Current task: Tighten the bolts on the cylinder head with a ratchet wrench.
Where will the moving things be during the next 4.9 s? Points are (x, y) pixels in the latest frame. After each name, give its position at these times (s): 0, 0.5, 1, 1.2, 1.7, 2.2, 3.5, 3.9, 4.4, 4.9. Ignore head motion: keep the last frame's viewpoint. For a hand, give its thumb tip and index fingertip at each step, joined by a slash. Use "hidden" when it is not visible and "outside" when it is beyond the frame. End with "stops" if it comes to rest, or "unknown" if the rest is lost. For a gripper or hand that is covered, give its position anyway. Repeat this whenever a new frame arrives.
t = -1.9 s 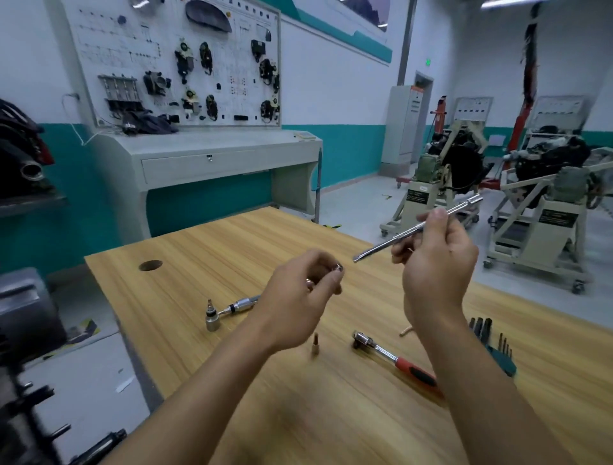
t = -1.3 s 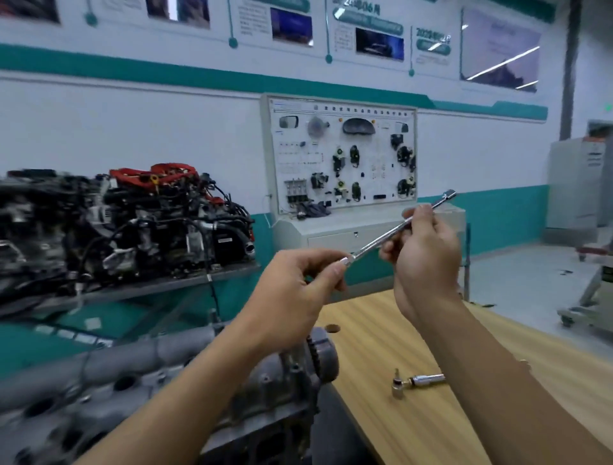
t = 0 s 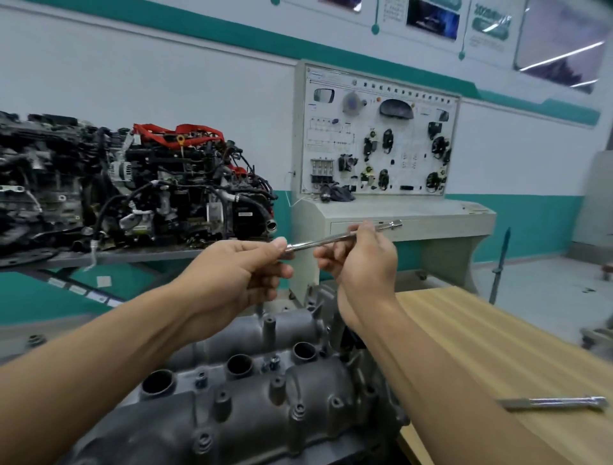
chrome extension bar: (342, 237) (341, 248) (282, 254) (288, 273) (289, 273) (285, 268) (284, 273) stops
left hand: (287, 245)/(297, 261) (291, 276)/(290, 295) (277, 317)/(267, 324) (281, 320)/(273, 323) (289, 317)/(282, 315) (285, 315)/(279, 316) (295, 322)/(283, 315) (290, 315)/(280, 312) (288, 318)/(277, 318) (278, 310)/(284, 310)
right hand: (366, 223)/(346, 230) (357, 225)/(333, 242) (271, 244)/(283, 280) (285, 249)/(292, 287) (281, 245)/(290, 272) (276, 244)/(287, 269) (272, 271)/(272, 284) (274, 265)/(268, 270) (269, 269)/(269, 276) (271, 261)/(265, 272)

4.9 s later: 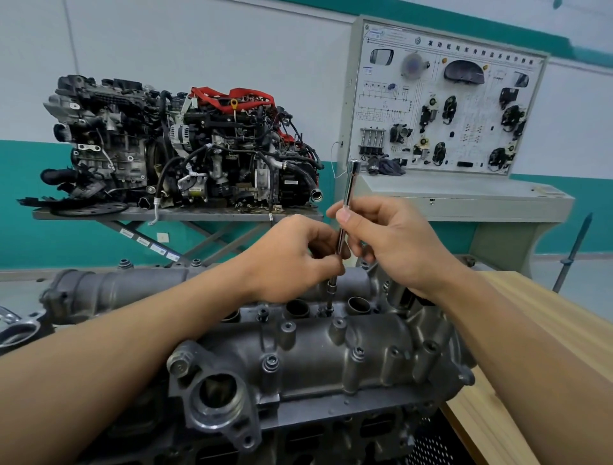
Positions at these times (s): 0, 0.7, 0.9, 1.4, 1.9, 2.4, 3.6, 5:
chrome extension bar: (344, 221) (348, 224) (345, 224) (347, 223) (346, 224) (353, 228) (349, 228) (273, 213)
bit socket: (331, 288) (333, 291) (333, 291) (333, 292) (333, 291) (336, 293) (334, 293) (261, 289)
left hand: (338, 261)/(344, 261) (356, 259)/(344, 255) (348, 256)/(357, 251) (345, 253)/(352, 258) (345, 252)/(349, 260) (349, 258)/(344, 263) (348, 260)/(340, 268) (269, 246)/(280, 251)
right hand: (337, 209)/(329, 219) (333, 208)/(353, 221) (337, 207)/(336, 213) (343, 199)/(338, 208) (344, 198)/(338, 215) (338, 196)/(349, 215) (334, 204)/(350, 237) (265, 210)/(257, 223)

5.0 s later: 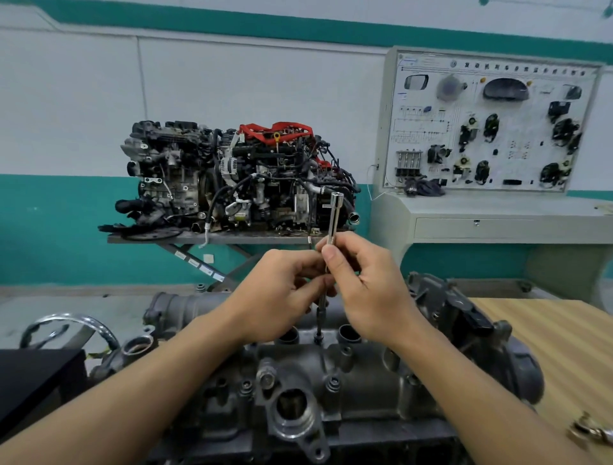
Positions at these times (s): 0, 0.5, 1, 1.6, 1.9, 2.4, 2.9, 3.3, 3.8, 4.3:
chrome extension bar: (330, 247) (328, 251) (327, 251) (326, 254) (325, 256) (322, 257) (325, 258) (321, 258) (323, 255) (258, 235)
bit socket: (321, 315) (319, 320) (321, 321) (322, 321) (320, 322) (319, 324) (319, 324) (318, 325) (318, 324) (249, 309)
left hand: (326, 276)/(336, 281) (336, 282)/(338, 288) (331, 282)/(336, 290) (336, 275)/(341, 287) (325, 274)/(331, 287) (333, 280)/(337, 294) (333, 287)/(336, 293) (326, 281)/(331, 288) (326, 296)/(320, 304) (265, 280)/(257, 293)
right hand: (325, 246)/(317, 256) (318, 251)/(320, 262) (318, 250)/(312, 257) (317, 252)/(320, 263) (316, 249)/(317, 249) (315, 253)/(314, 259) (315, 252)/(324, 267) (315, 251)/(312, 266) (313, 242)/(322, 270) (250, 224)/(257, 254)

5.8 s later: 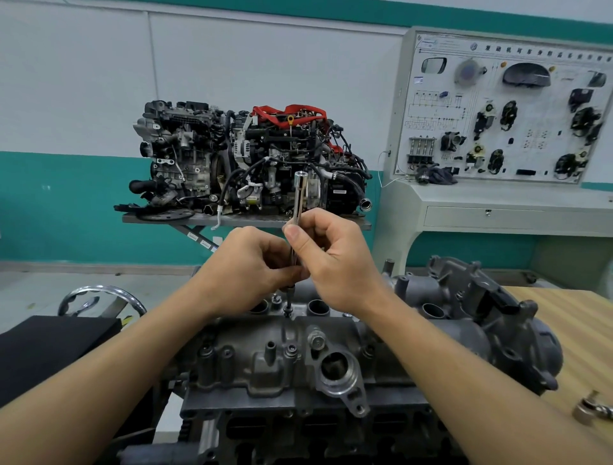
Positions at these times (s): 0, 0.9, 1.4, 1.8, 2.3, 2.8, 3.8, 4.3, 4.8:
left hand: (306, 270)/(291, 279) (303, 269)/(294, 272) (311, 266)/(303, 268) (298, 269)/(301, 270) (295, 257)/(305, 261) (298, 253)/(303, 255) (301, 251)/(309, 251) (303, 251)/(299, 257) (301, 251)/(307, 253)
right hand: (287, 227)/(286, 240) (279, 223)/(294, 235) (286, 220)/(298, 233) (291, 223)/(278, 225) (292, 219)/(283, 224) (288, 221)/(285, 220) (289, 220)/(283, 219) (290, 221)/(288, 217) (288, 222)/(289, 225)

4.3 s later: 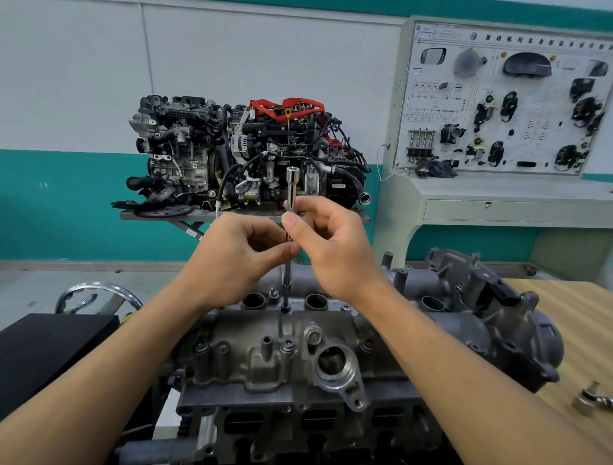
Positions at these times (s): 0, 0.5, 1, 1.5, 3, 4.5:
chrome extension bar: (289, 224) (296, 225) (302, 226) (290, 226) (214, 215) (226, 217)
bit socket: (286, 290) (288, 290) (289, 291) (285, 291) (211, 287) (218, 287)
cylinder head bolt: (285, 309) (285, 309) (285, 309) (285, 310) (271, 294) (271, 294)
left hand: (299, 245)/(296, 250) (297, 245)/(304, 246) (298, 249)/(295, 253) (296, 249)/(304, 257) (224, 240)/(228, 252) (229, 240)/(244, 239)
right hand: (285, 214)/(284, 210) (284, 215)/(284, 218) (282, 213)/(299, 221) (284, 213)/(275, 222) (209, 203)/(209, 221) (224, 206)/(214, 216)

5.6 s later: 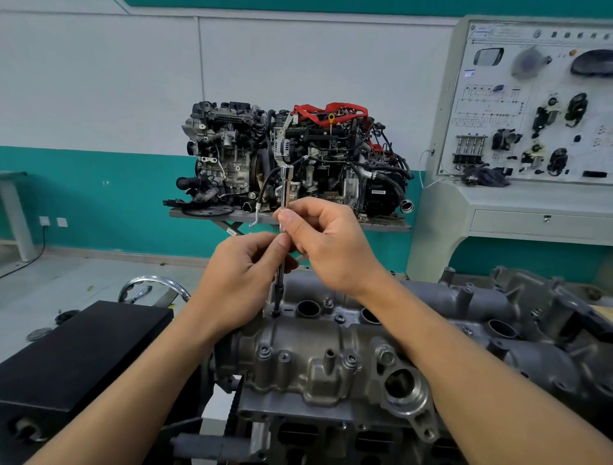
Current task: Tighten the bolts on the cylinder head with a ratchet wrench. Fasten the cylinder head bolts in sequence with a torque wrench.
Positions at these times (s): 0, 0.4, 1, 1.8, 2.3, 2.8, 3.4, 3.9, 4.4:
chrome extension bar: (284, 224) (286, 226) (288, 228) (289, 230) (283, 227) (367, 230) (559, 237) outside outside
bit socket: (278, 292) (279, 294) (278, 295) (278, 295) (278, 295) (332, 305) (440, 325) outside outside
left hand: (289, 234)/(299, 250) (287, 240)/(300, 257) (295, 246)/(301, 251) (296, 251)/(291, 257) (294, 249)/(301, 267) (297, 259)/(301, 264) outside/(586, 268) unknown
right hand: (281, 215)/(277, 222) (288, 215)/(275, 219) (281, 216)/(283, 226) (278, 217)/(292, 234) (275, 129)/(285, 178) (302, 135)/(275, 183) (597, 112)/(567, 182) outside outside

